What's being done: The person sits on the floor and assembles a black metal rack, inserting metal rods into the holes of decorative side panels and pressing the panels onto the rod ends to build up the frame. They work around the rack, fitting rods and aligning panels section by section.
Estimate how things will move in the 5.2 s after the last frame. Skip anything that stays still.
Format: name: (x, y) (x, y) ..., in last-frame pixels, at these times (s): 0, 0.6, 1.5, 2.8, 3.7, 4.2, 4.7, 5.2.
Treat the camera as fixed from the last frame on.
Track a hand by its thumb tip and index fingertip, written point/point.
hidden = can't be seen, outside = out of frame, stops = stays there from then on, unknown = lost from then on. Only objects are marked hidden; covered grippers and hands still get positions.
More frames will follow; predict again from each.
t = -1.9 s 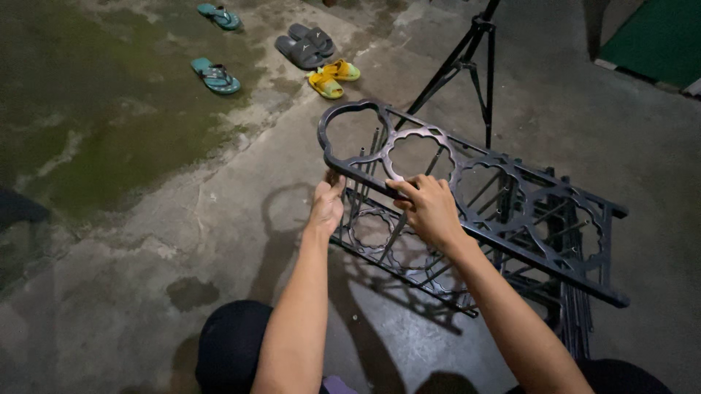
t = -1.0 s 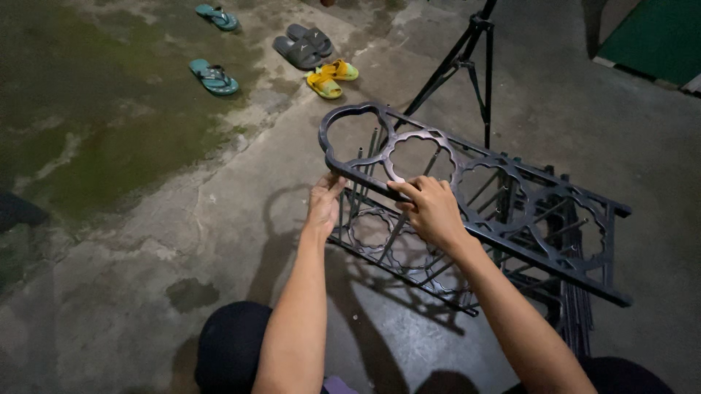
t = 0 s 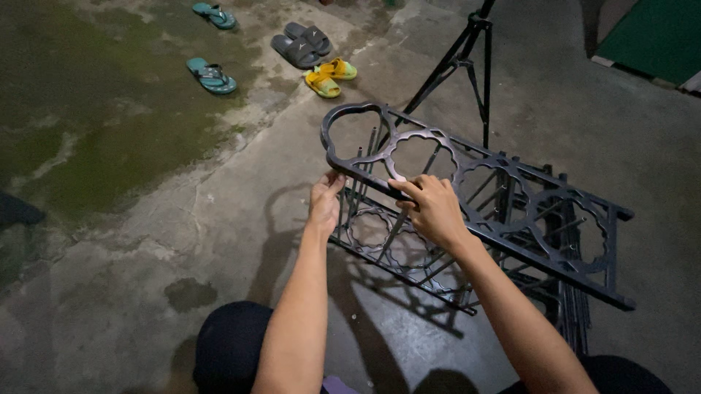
black decorative side panel: (462, 190) (457, 187) (457, 188) (458, 188) (468, 188) (467, 186) (469, 188) (478, 184)
right hand: (400, 205)/(392, 184) (399, 207)/(388, 186) (398, 207)/(387, 186) (401, 209)/(390, 187) (413, 220)/(401, 197) (416, 219)/(400, 197) (412, 216)/(401, 195) (419, 204)/(410, 179)

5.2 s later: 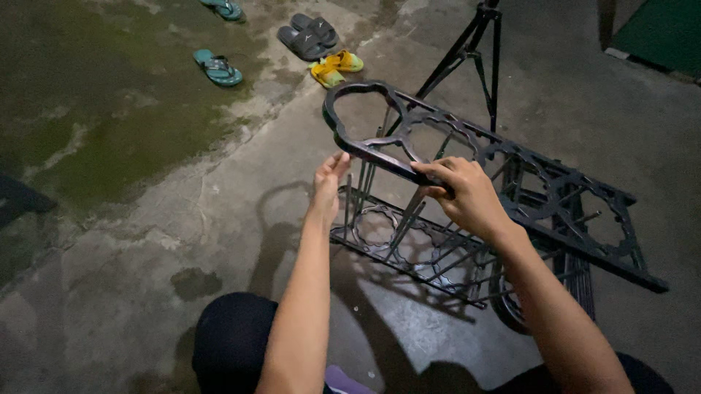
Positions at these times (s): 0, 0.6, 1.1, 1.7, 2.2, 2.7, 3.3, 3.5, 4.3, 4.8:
black decorative side panel: (484, 171) (490, 168) (484, 172) (476, 171) (478, 166) (506, 171) (511, 151) (511, 145) (502, 152) (514, 182)
left hand: (349, 159)/(353, 153) (347, 159)/(351, 152) (343, 165)/(341, 165) (349, 171)/(341, 168) (342, 161)/(342, 164) (348, 140)/(357, 141) (358, 144)/(360, 142) (356, 145)/(354, 143) (346, 155)/(344, 153) (335, 142)/(348, 144)
right hand: (424, 191)/(415, 166) (417, 202)/(405, 178) (417, 207)/(402, 184) (416, 210)/(398, 188) (414, 205)/(400, 183) (448, 188)/(435, 155) (432, 191)/(420, 165) (433, 190)/(416, 166) (429, 196)/(409, 173) (445, 174)/(435, 144)

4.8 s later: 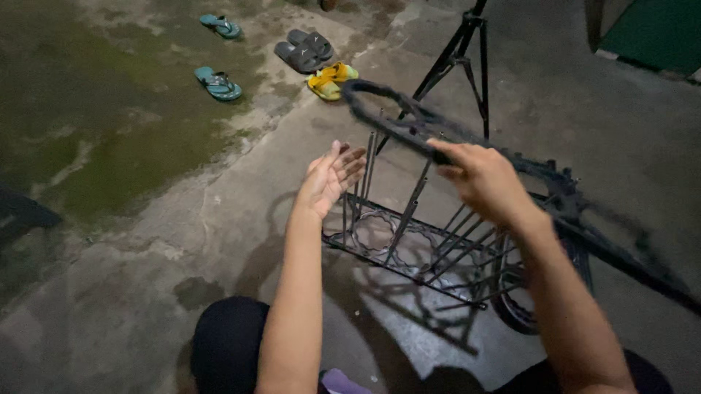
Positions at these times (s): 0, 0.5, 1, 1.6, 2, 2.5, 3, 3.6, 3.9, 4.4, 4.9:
black decorative side panel: (504, 175) (500, 154) (501, 155) (494, 148) (490, 149) (485, 142) (482, 145) (460, 169) (466, 155) (454, 173) (452, 174)
left hand: (335, 146)/(346, 149) (373, 120)/(378, 110) (384, 119)/(388, 105) (366, 138)/(370, 125) (344, 130)/(344, 114) (347, 152)/(346, 135) (380, 155)/(377, 139) (347, 153)/(348, 155) (346, 169)/(343, 173) stops
right hand: (439, 171)/(429, 143) (479, 117)/(465, 102) (480, 119)/(467, 106) (488, 109)/(471, 98) (484, 112)/(470, 103) (486, 108)/(470, 96) (469, 118)/(459, 100) (394, 180)/(382, 156) (386, 192)/(371, 171) stops

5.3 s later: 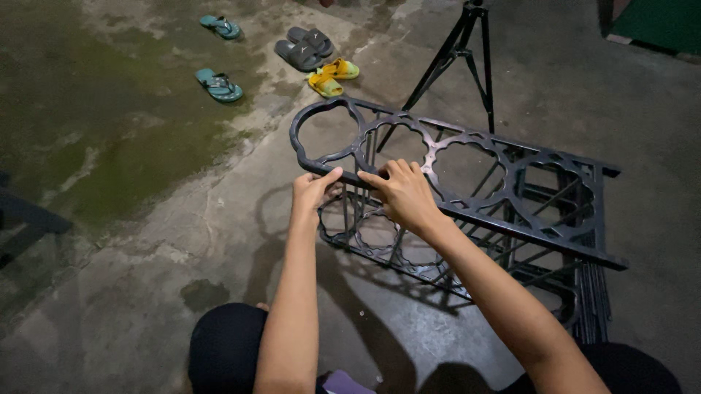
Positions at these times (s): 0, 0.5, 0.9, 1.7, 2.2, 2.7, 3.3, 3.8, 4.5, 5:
black decorative side panel: (447, 171) (446, 174) (444, 174) (449, 172) (449, 173) (445, 183) stops
black rack panel with upright rods: (402, 241) (401, 243) (398, 241) (397, 243) (399, 249) (399, 259) stops
left hand: (338, 170)/(333, 175) (339, 172)/(333, 176) (341, 171)/(337, 173) (342, 170)/(340, 173) (346, 171)/(344, 177) (341, 217)/(341, 208) (349, 192)/(349, 183) (348, 199)/(354, 191) (348, 207)/(355, 191) (274, 151)/(267, 144)
right hand: (376, 194)/(360, 174) (375, 195)/(360, 176) (373, 194)/(362, 174) (377, 194)/(363, 174) (379, 197)/(367, 177) (387, 223)/(369, 202) (381, 227)/(367, 207) (384, 227)/(368, 206) (381, 229)/(368, 207) (378, 219)/(371, 199)

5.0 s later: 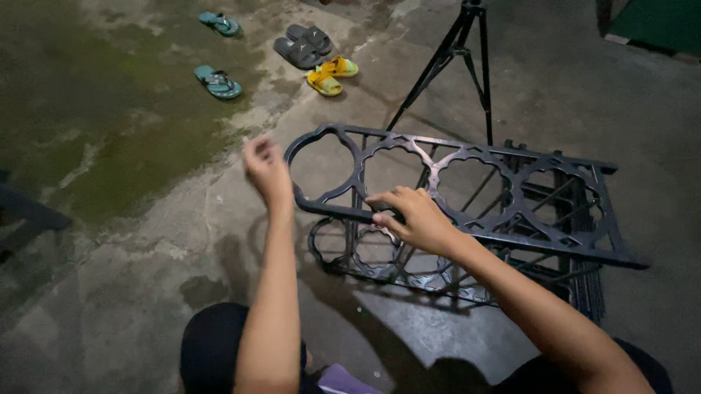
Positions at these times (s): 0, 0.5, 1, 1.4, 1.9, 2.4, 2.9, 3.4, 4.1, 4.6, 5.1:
left hand: (273, 150)/(266, 142) (355, 151)/(354, 155) (357, 156)/(355, 156) stops
right hand: (376, 221)/(370, 201) (374, 172)/(367, 164) (366, 173)/(366, 168) (367, 169)/(365, 167) (368, 170)/(367, 169) (366, 165)/(365, 169) (367, 164)/(369, 166) (365, 163)/(366, 166) (366, 173)/(371, 170) (368, 171)/(373, 172) (368, 179)/(371, 179)

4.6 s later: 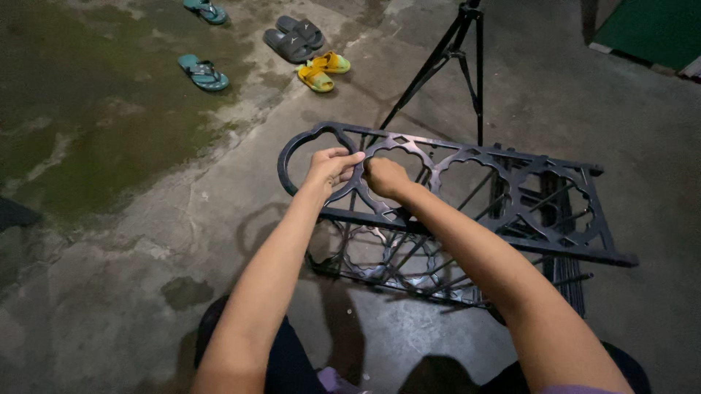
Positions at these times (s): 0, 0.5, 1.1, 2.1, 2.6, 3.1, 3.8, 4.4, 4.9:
left hand: (361, 156)/(352, 152) (360, 157)/(353, 157) (362, 157)/(353, 160) (363, 156)/(355, 156) (368, 156)/(331, 140) (465, 256)/(456, 252) (416, 245)/(412, 234) (415, 247)/(412, 235) (417, 247)/(414, 240)
right hand: (365, 175)/(370, 176) (366, 183)/(368, 183) (379, 158)/(382, 165) (386, 133)/(387, 125) (478, 181)/(475, 168) (494, 227)/(495, 214) (464, 254)/(455, 223) (460, 258)/(458, 227) (460, 258)/(458, 229)

